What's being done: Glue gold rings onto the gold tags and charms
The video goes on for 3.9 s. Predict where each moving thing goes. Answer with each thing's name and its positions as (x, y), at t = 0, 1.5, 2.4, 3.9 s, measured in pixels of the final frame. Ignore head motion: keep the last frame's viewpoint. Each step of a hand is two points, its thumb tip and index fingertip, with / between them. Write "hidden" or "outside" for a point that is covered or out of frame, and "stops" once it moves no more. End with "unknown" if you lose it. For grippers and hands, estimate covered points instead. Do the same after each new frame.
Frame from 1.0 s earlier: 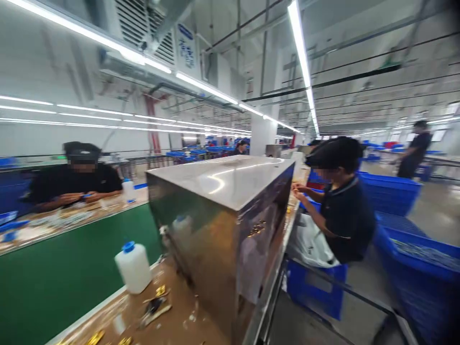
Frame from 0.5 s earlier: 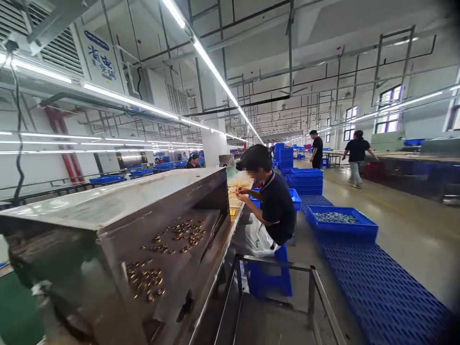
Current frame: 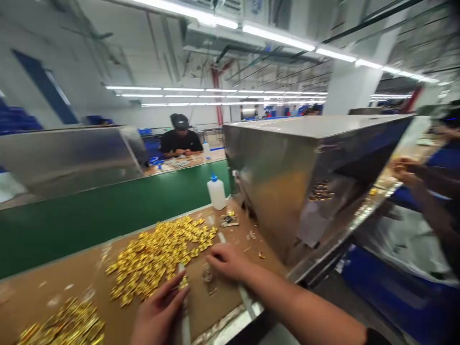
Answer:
thin glue applicator stick: hidden (203, 277) (206, 269) (208, 267)
gold rectangular tag: (183, 281) (197, 297) (196, 294) hidden
left hand: (189, 282)/(185, 275) (199, 303)/(197, 290) (198, 301)/(197, 289) unknown
right hand: (205, 263)/(210, 266) (207, 271)/(216, 280) (210, 265)/(219, 271) (257, 256)/(254, 252)

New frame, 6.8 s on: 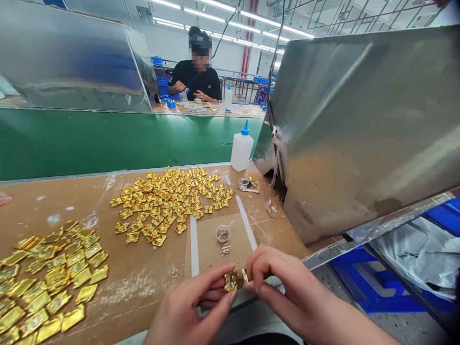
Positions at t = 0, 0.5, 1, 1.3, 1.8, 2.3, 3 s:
gold rectangular tag: (231, 281) (225, 281) (224, 274) (223, 266) (224, 272) (223, 271) (221, 294)
gold ring: (244, 276) (247, 245) (247, 244) (246, 251) (231, 269) (228, 271) (214, 301)
left hand: (233, 294)/(239, 271) (231, 290)/(231, 273) (228, 283)/(229, 266) (225, 276)/(226, 258) (222, 283)/(229, 264) (224, 284)/(229, 263) (228, 293)/(218, 286)
right hand: (251, 283)/(256, 288) (253, 253)/(250, 258) (248, 244)/(249, 241) (242, 255)/(249, 257) (226, 275)/(234, 279) (223, 280)/(232, 283) (219, 342)/(221, 281)

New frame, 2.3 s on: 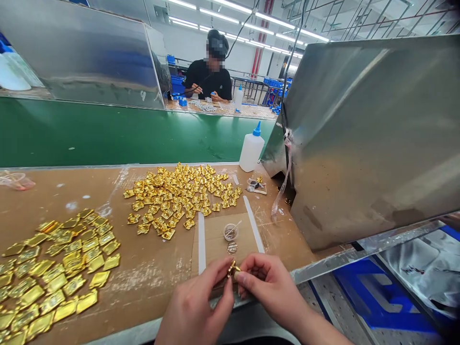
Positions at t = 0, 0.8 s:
gold rectangular tag: (231, 269) (231, 292)
gold ring: (236, 270) (224, 298)
left hand: (231, 283)/(237, 262) (240, 291)/(227, 284)
right hand: (232, 278)/(239, 282) (229, 338)/(232, 278)

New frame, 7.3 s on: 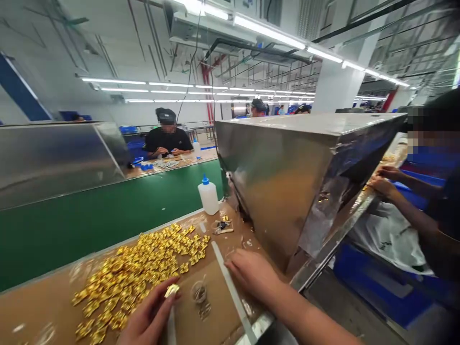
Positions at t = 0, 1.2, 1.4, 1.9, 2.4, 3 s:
thin glue applicator stick: (201, 287) (201, 287) (202, 286) (204, 283) (191, 308) (190, 312)
right hand: (229, 269)/(237, 278) (196, 284)/(210, 286) (193, 291)/(206, 291) (204, 270)/(217, 276) (191, 293)/(205, 300) (190, 300)/(203, 305)

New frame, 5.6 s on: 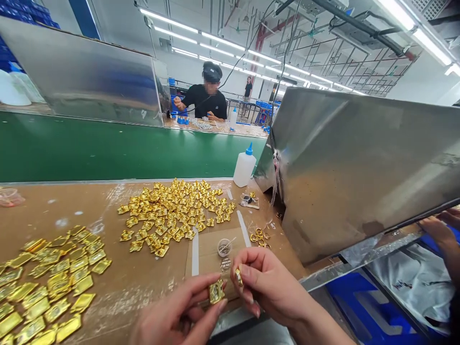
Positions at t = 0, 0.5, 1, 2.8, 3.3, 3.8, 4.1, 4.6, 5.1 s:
gold rectangular tag: hidden hidden hidden (219, 329) (209, 317) (179, 254) stops
gold ring: (239, 278) (232, 281) (231, 311) (210, 334) (200, 323) (179, 252) stops
gold rectangular tag: hidden hidden hidden hidden hidden hidden hidden (110, 256) (214, 272)
right hand: (238, 270)/(235, 280) (233, 277)/(231, 283) (238, 329)/(230, 341) outside/(220, 313) (224, 344)/(217, 301) (218, 305)/(210, 305) (241, 252)/(243, 258) (227, 241)/(235, 251) (232, 235)/(244, 243)

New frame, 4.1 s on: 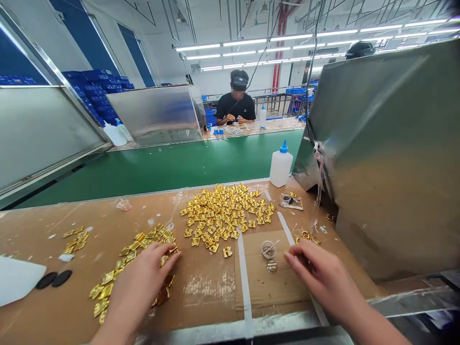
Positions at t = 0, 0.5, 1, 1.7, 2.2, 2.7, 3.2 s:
thin glue applicator stick: (272, 246) (273, 246) (273, 246) (268, 264) (276, 247) (270, 262) (275, 246)
gold rectangular tag: hidden (181, 248) (262, 273) (262, 275) (260, 273) stops
left hand: (179, 251)/(179, 251) (178, 258)/(183, 257) (270, 277)/(267, 264) (270, 284)/(268, 268) (266, 280)/(266, 265) stops
right hand: (287, 257)/(290, 263) (271, 243)/(281, 254) (275, 237)/(290, 247) (269, 259)/(286, 268) (277, 244)/(293, 256) (273, 258)/(290, 270) (277, 242)/(293, 256)

